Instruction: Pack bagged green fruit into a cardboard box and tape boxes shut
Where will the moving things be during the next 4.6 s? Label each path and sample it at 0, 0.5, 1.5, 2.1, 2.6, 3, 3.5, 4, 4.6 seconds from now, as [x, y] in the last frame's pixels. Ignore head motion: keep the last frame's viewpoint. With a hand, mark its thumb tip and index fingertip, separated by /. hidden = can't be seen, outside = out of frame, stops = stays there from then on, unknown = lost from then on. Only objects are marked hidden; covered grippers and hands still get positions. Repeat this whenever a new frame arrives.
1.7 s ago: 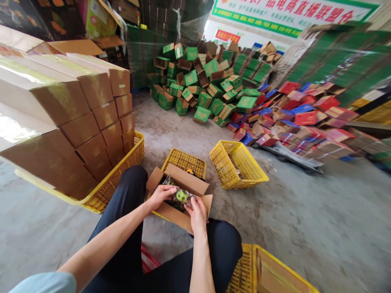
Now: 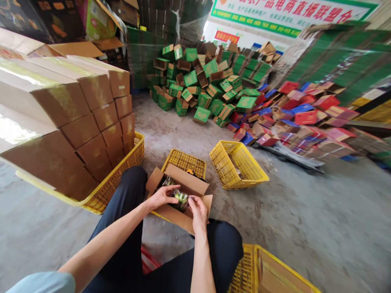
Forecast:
green fruit in clear bag: hidden hidden hidden hidden [196, 207] [193, 205] [182, 203] [186, 205] hidden
left hand: [178, 200]/[180, 186] [176, 187]/[177, 192] [175, 190]/[176, 185] [173, 192]/[175, 186] [171, 198]/[177, 192] [172, 198]/[178, 195] [170, 196]/[171, 186] [169, 195]/[168, 193] [162, 177]/[160, 181]
right hand: [189, 198]/[189, 196] [190, 197]/[190, 197] [188, 202]/[184, 196] [188, 206]/[184, 206] [202, 205]/[200, 207] [200, 211]/[196, 210] [185, 201]/[183, 193] [191, 209]/[188, 208] [177, 195]/[177, 188]

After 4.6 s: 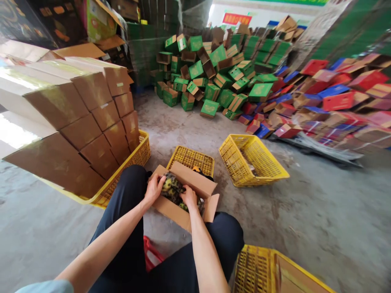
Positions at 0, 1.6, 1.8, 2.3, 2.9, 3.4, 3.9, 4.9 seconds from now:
green fruit in clear bag: [169, 186] [163, 178] [164, 178] [163, 178] [175, 185] [173, 186] hidden hidden
left hand: [165, 177]/[163, 181] [159, 172]/[159, 176] [160, 172]/[159, 177] [159, 172]/[159, 176] [169, 186]/[170, 185] [170, 194]/[170, 193] [168, 192]/[170, 182] [169, 188]/[171, 188]
right hand: [182, 195]/[182, 187] [174, 199]/[169, 196] [180, 196]/[176, 196] [173, 192]/[172, 187] [181, 185]/[180, 187] [177, 188]/[178, 185] [174, 184]/[171, 180] [182, 185]/[182, 183]

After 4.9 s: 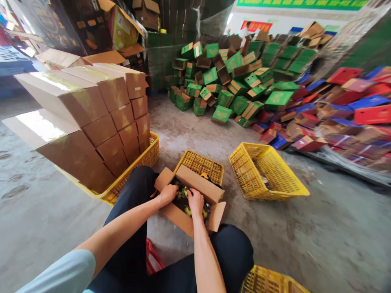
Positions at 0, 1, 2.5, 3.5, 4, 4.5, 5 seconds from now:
left hand: [175, 192]/[177, 193] [183, 195]/[188, 191] [188, 195]/[183, 194] [188, 204]/[189, 194] [183, 208]/[186, 197] [190, 206]/[192, 194] [190, 210]/[190, 198]
right hand: [189, 191]/[189, 189] [192, 198]/[191, 195] [192, 209]/[188, 204] [196, 208]/[192, 207] [204, 204]/[199, 203] [199, 199]/[197, 198] [199, 207]/[199, 201]

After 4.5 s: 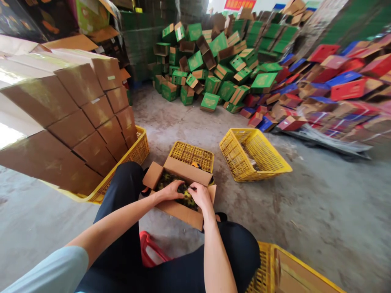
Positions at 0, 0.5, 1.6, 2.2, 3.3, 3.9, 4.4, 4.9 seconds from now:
left hand: [182, 196]/[184, 183] [183, 199]/[183, 188] [176, 193]/[184, 188] [175, 186]/[181, 182] [176, 193]/[180, 186] [168, 184]/[175, 179] [171, 179]/[171, 182] [164, 176]/[170, 175]
right hand: [190, 187]/[189, 187] [192, 195]/[192, 189] [199, 202]/[193, 201] [189, 192]/[186, 186] [187, 191]/[187, 188] [186, 187]/[185, 184] [177, 185]/[178, 179] [179, 183]/[178, 177]

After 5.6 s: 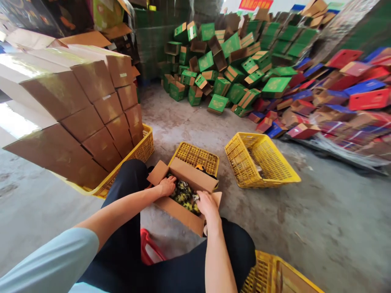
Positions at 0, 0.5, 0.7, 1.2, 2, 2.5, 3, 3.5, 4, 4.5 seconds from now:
left hand: [172, 189]/[175, 188] [178, 196]/[178, 198] [179, 197]/[179, 197] [190, 209]/[191, 202] [170, 193]/[177, 190] [179, 196]/[186, 191] [178, 196]/[185, 189] [174, 192]/[176, 181] [175, 184]/[175, 181] [172, 185]/[173, 184]
right hand: [199, 200]/[195, 192] [204, 207]/[196, 206] [191, 205]/[182, 201] [197, 199]/[195, 197] [191, 206]/[190, 204] [193, 192]/[191, 190] [197, 193]/[195, 192] [187, 201]/[196, 195] [188, 204]/[189, 207] [190, 205]/[192, 204]

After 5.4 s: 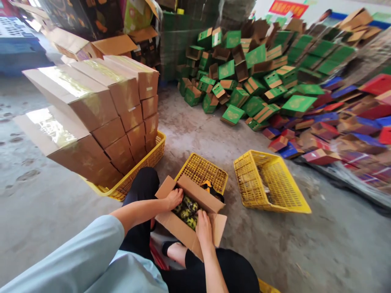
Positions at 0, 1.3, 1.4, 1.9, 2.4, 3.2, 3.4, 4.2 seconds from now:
left hand: [179, 197]/[181, 197] [167, 189]/[169, 172] [167, 189]/[170, 174] [179, 202]/[185, 192] [184, 197]/[188, 193] [184, 198]/[188, 194] [187, 201]/[194, 194] [186, 213]/[194, 207]
right hand: [202, 222]/[197, 209] [215, 225]/[223, 223] [213, 220]/[221, 214] [202, 218]/[196, 210] [200, 207]/[201, 206] [199, 211]/[202, 207] [197, 211]/[202, 206] [190, 215]/[194, 206]

